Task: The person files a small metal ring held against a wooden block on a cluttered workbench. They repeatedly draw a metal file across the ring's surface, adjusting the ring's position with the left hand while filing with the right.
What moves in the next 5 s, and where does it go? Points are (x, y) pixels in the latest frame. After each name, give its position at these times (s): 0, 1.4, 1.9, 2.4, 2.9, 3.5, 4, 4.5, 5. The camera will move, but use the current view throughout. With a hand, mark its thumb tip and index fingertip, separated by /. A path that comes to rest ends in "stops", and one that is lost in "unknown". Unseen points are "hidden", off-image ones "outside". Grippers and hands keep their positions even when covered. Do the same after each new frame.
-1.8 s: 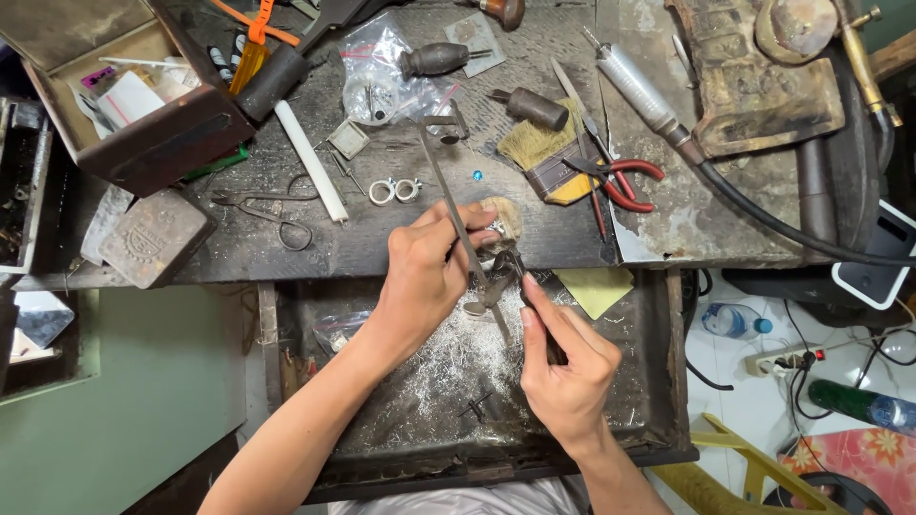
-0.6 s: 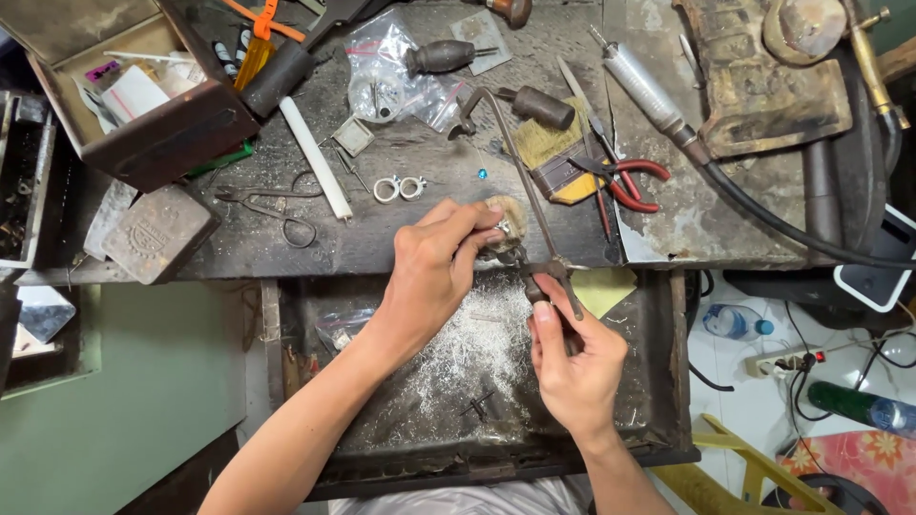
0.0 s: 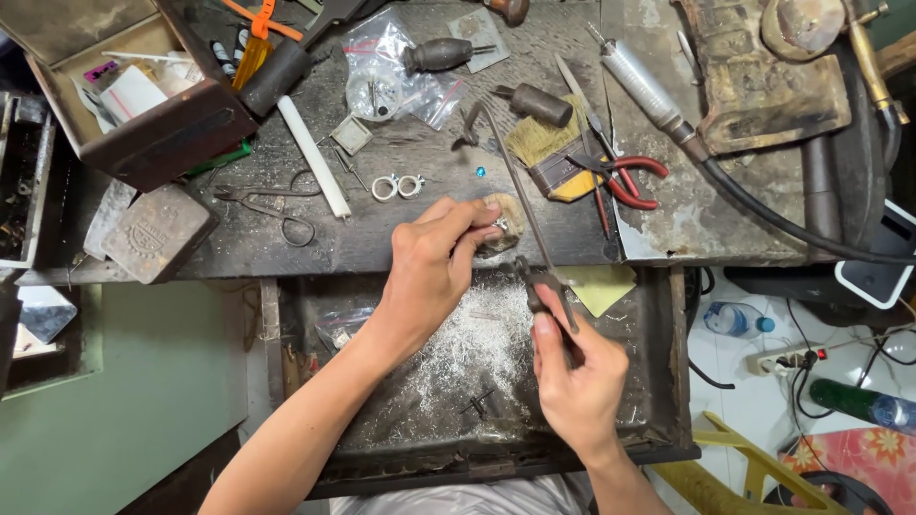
jeweler's saw with metal frame: (527, 212) (524, 212) (502, 226) (505, 225) (552, 192) (541, 256) (535, 194) (539, 183) (524, 230)
left hand: (482, 228)/(497, 211) (491, 234)/(489, 229) (493, 228)/(493, 230) (496, 229)/(488, 237) (497, 226)/(492, 230) stops
right hand: (540, 325)/(542, 289) (547, 316)/(540, 296) (540, 311)/(542, 280) (538, 310)/(542, 279) (547, 312)/(548, 275) (555, 360)/(556, 335) (543, 310)/(539, 279) (540, 305)/(538, 274) (545, 333)/(546, 304)

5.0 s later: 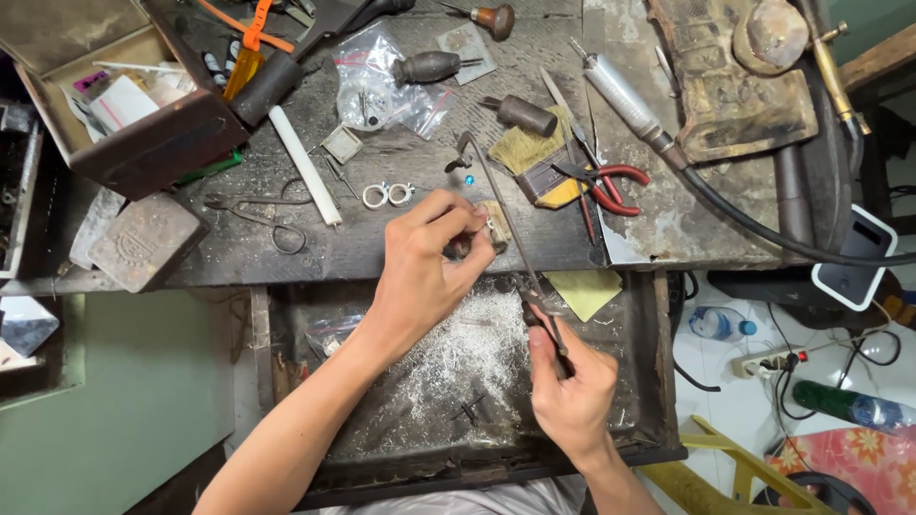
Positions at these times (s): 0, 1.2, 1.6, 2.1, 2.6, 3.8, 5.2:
jeweler's saw with metal frame: (512, 236) (521, 253) (518, 264) (512, 230) (512, 230) (502, 217) (502, 213)
right hand: (534, 337)/(534, 308) (540, 352)/(541, 322) (543, 356)/(536, 356) (533, 329)/(535, 299) (533, 331)/(534, 299) (527, 322)/(529, 290) (526, 314)/(526, 286)

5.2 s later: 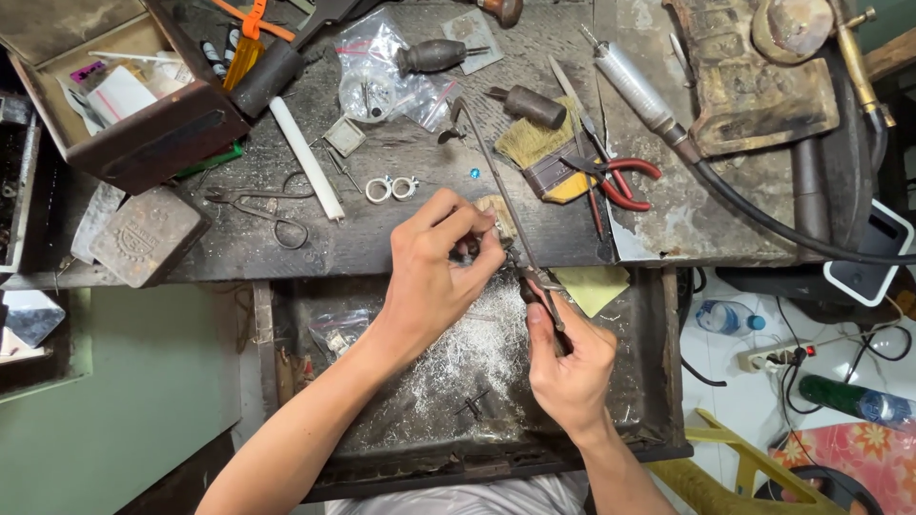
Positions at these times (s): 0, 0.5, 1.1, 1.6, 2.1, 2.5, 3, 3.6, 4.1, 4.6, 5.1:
jeweler's saw with metal frame: (508, 207) (535, 251) (580, 201) (559, 173) (514, 204) (482, 238) (551, 202) (441, 256) (437, 256) (476, 246) (471, 245)
small silver ring: (497, 225) (497, 225) (462, 210) (444, 212) (444, 212) (444, 212) (444, 212) (464, 241) stops
white candle stick: (306, 157) (306, 157) (306, 157) (300, 148) (462, 230) (409, 223) (305, 140) (296, 165) stops
left hand: (488, 228)/(486, 237) (489, 227)/(490, 229) (460, 217)/(459, 205) (349, 172)/(308, 181) (446, 272)/(460, 244) (400, 236)/(402, 263) (337, 179)/(303, 152) (460, 248)/(466, 235) (463, 254)/(466, 248) (457, 246)/(457, 253) (461, 247)/(457, 256)
right hand: (531, 311)/(532, 282) (547, 362)/(545, 386) (578, 322)/(576, 289) (543, 319)/(542, 274) (525, 333)/(520, 297) (510, 346)/(502, 304) (544, 328)/(538, 297) (526, 318)/(531, 289) (518, 318)/(521, 289) (512, 332)/(514, 293) (513, 337)/(508, 300)

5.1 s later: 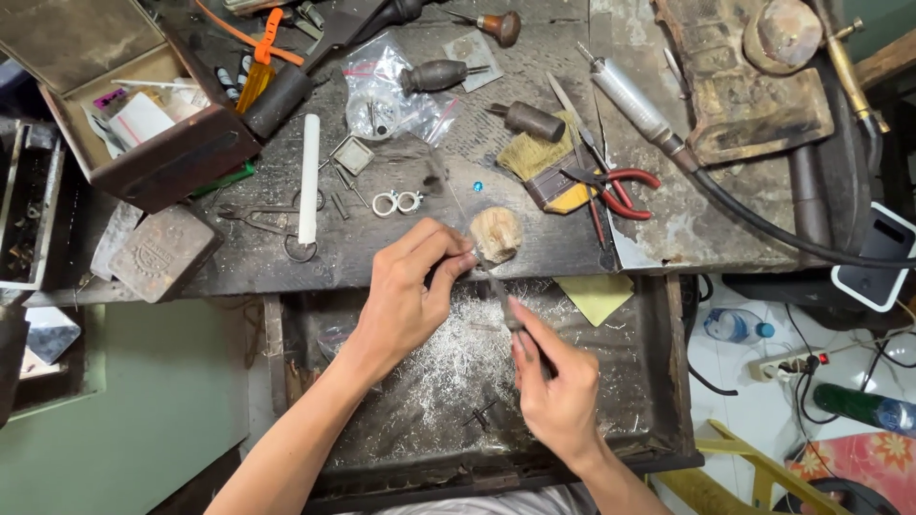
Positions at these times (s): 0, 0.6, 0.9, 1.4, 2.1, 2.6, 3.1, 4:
jeweler's saw with metal frame: (477, 255) (470, 267) (449, 249) (447, 245) (449, 273) (443, 254) (454, 281) (456, 285)
left hand: (467, 256)/(464, 264) (461, 257)/(461, 266) (464, 260)/(474, 248) (459, 260)/(471, 248) (470, 260)/(465, 257) stops
right hand: (520, 344)/(515, 307) (519, 359)/(518, 324) (509, 341)/(507, 305) (511, 333)/(510, 299) (516, 353)/(515, 319) (510, 335)/(507, 299) (515, 365)/(515, 329) (520, 370)/(519, 334)

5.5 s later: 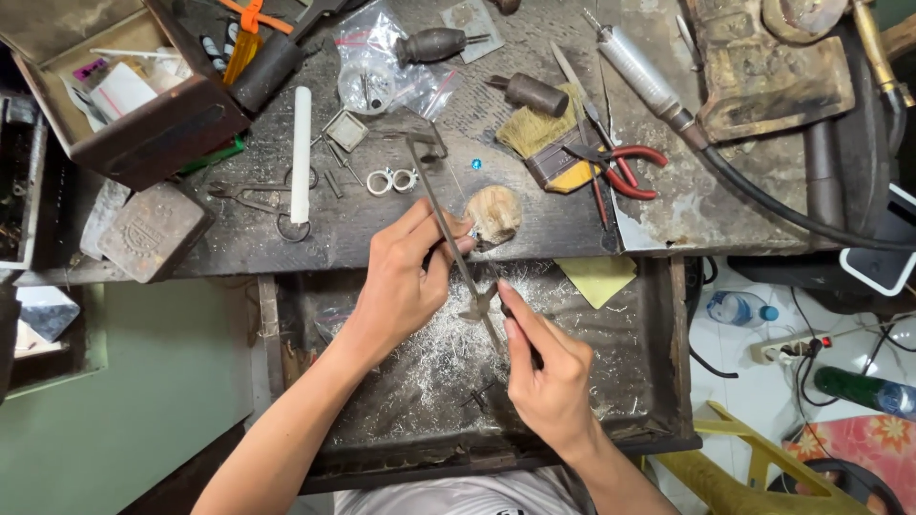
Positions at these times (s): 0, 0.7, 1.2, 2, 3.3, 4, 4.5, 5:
jeweler's saw with metal frame: (448, 236) (449, 238) (456, 270) (460, 277) (453, 256) (477, 255) (456, 249) (514, 225)
left hand: (460, 240)/(468, 231) (461, 240)/(468, 234) (464, 241)/(461, 243) (460, 243)/(462, 243) (457, 241)/(464, 239) (452, 231)/(461, 232) (456, 239)/(453, 249) (468, 238)/(463, 237)
right hand: (509, 324)/(507, 288) (511, 330)/(509, 291) (515, 360)/(516, 321) (522, 364)/(522, 326) (516, 343)/(515, 306) (530, 341)/(536, 307) (521, 336)/(521, 304) (533, 335)/(523, 306)

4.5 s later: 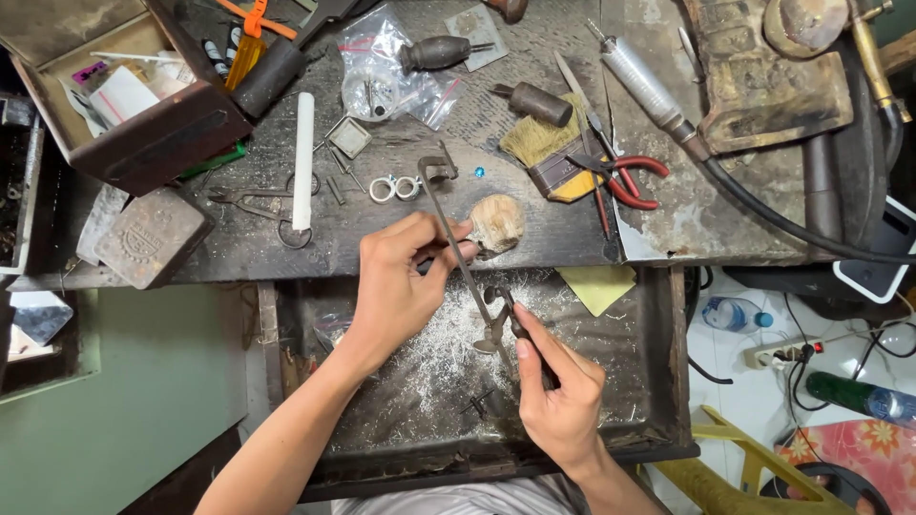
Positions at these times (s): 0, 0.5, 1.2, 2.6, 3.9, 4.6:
jeweler's saw with metal frame: (458, 257) (516, 233) (471, 230) (477, 281) (476, 258) (468, 279)
small silver ring: (474, 243) (469, 242) (496, 224) (497, 224) (487, 222) (487, 222)
left hand: (458, 248)/(456, 258) (470, 247)/(466, 246) (480, 231)/(493, 220) (494, 230)/(487, 228) (484, 225)/(480, 225) (490, 230)/(476, 222)
right hand: (522, 345)/(523, 313) (534, 344)/(524, 314) (542, 322)/(542, 290) (555, 356)/(556, 324) (533, 348)/(536, 313) (537, 367)/(540, 332)

